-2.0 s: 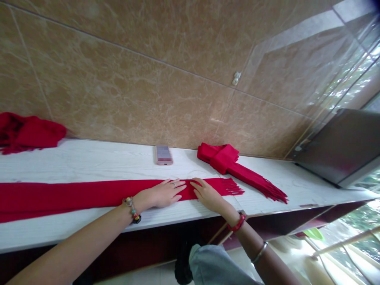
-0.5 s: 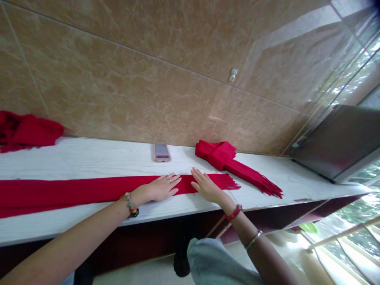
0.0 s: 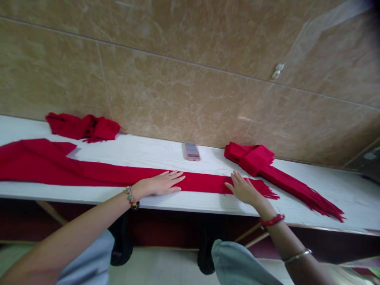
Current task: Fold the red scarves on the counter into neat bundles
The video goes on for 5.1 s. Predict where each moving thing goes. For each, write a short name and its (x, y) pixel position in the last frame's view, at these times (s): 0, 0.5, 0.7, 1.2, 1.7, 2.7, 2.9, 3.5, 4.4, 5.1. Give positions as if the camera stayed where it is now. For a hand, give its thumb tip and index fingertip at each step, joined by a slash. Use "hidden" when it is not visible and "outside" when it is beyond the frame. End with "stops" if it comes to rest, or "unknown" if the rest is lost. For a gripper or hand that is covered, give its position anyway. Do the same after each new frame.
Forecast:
long red fringed scarf: (141, 174) (139, 175) (139, 176) (142, 179) (147, 178) (149, 177) (140, 176) stops
left hand: (181, 190)/(185, 178) (142, 187)/(153, 179) (140, 184)/(151, 180) (135, 178)/(153, 175) (123, 184)/(149, 183) (144, 182)/(152, 179) (160, 188)/(167, 177) (167, 182)/(169, 172) (173, 179)/(175, 169) (149, 184)/(152, 173)
right hand: (226, 185)/(225, 177) (164, 191)/(160, 178) (172, 187)/(162, 181) (181, 181)/(165, 177) (183, 186)/(169, 183) (182, 192)/(171, 185) (183, 195)/(174, 184) (182, 185)/(181, 173) (218, 178)/(217, 168) (179, 184)/(178, 172)

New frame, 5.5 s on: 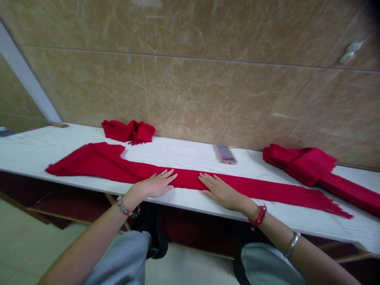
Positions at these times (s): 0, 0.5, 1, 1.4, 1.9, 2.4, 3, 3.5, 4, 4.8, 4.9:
long red fringed scarf: (179, 178) (171, 177) (170, 179) (178, 176) stops
left hand: (171, 186)/(176, 176) (144, 173)/(155, 172) (139, 182)/(146, 185) (170, 184)/(175, 178) (178, 180)/(179, 171) (178, 179)/(178, 169) (223, 182)/(219, 171) (241, 192)/(235, 178) (250, 178)/(247, 175) (260, 177)/(257, 176) (259, 177)/(257, 176)
right hand: (203, 192)/(197, 178) (183, 186)/(176, 181) (189, 189)/(178, 185) (185, 195)/(178, 181) (185, 186)/(185, 172) (240, 186)/(234, 176) (266, 185)/(260, 173) (305, 196)/(293, 189) (274, 196)/(267, 192) (274, 194)/(265, 191) (275, 195)/(265, 190)

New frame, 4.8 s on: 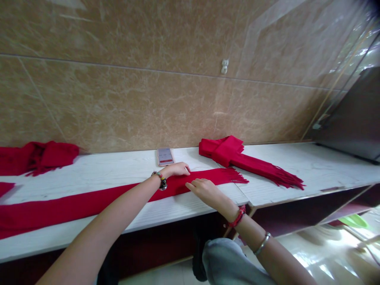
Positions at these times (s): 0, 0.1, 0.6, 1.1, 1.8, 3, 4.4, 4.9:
long red fringed scarf: (113, 197) (113, 197) (109, 198) (108, 199) (121, 193) (105, 204) (135, 189) (128, 191)
left hand: (189, 175)/(190, 174) (188, 175)/(190, 174) (188, 175)/(190, 175) (186, 174)/(187, 175) (175, 144)/(177, 139) (150, 122)/(157, 114) (205, 184)/(208, 174) (199, 184)/(204, 177)
right hand: (194, 189)/(189, 188) (194, 189)/(188, 187) (192, 190)/(192, 193) (193, 186)/(189, 185) (186, 160)/(171, 152) (173, 141)/(157, 137) (232, 176)/(223, 176) (208, 174)/(205, 168)

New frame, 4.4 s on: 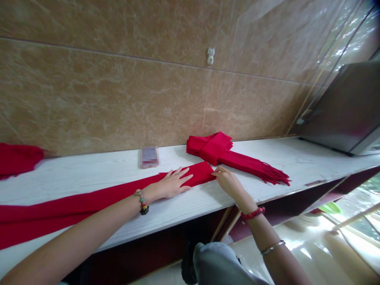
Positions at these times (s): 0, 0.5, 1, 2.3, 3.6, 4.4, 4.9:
long red fringed scarf: (101, 201) (93, 203) (93, 203) (113, 195) (109, 197) (108, 198) (99, 201)
left hand: (190, 187)/(194, 175) (184, 187)/(190, 178) (179, 189)/(185, 184) (181, 183)/(191, 183) (185, 185)/(189, 184) (183, 193)/(194, 189) (186, 193)/(192, 181)
right hand: (219, 176)/(210, 177) (195, 175)/(192, 168) (211, 175)/(205, 172) (214, 179)/(206, 178) (206, 180)/(200, 181) (216, 180)/(206, 180) (197, 178)/(193, 170)

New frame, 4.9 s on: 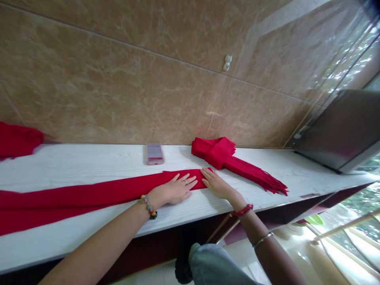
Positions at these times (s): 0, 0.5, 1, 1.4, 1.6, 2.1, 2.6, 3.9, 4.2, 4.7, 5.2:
long red fringed scarf: (106, 193) (106, 193) outside outside outside outside outside outside stops
left hand: (193, 194)/(198, 182) (120, 196)/(128, 180) (70, 203)/(81, 204) (57, 209)/(88, 203) (64, 204)/(83, 200) (67, 200)/(80, 203) (24, 201)/(50, 199) (112, 210)/(122, 193) (114, 210)/(120, 192) (107, 205)/(106, 194) (132, 200)/(135, 184)
right hand: (203, 180)/(199, 171) (162, 183)/(158, 174) (134, 201)/(123, 195) (142, 194)/(132, 191) (145, 192)/(138, 186) (151, 189)/(151, 192) (156, 192)/(146, 190) (127, 209)/(128, 190) (127, 199)/(128, 184) (165, 192)/(160, 184) (161, 191)/(156, 180)

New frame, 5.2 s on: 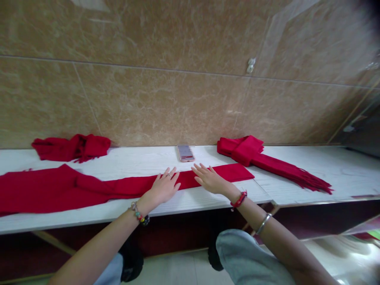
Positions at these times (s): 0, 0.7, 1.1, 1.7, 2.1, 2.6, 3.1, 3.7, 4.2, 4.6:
long red fringed scarf: (122, 188) (122, 188) (122, 188) (122, 188) (111, 189) (103, 192) (104, 192) (109, 190) (106, 189) (102, 192)
left hand: (178, 184)/(177, 174) (183, 188)/(184, 178) (189, 186)/(187, 175) (170, 191)/(175, 180) (154, 188)/(167, 186) (150, 187)/(165, 186) (156, 188)/(160, 188) (159, 180)/(159, 178) (165, 177)/(162, 178) (162, 177)/(163, 178)
right hand: (198, 180)/(192, 172) (235, 175)/(231, 168) (217, 178)/(211, 172) (197, 183)/(192, 174) (181, 188)/(175, 185) (179, 186)/(176, 184) (175, 186)/(176, 189) (172, 187)/(174, 191) (171, 186)/(172, 190) (169, 187)/(170, 191)

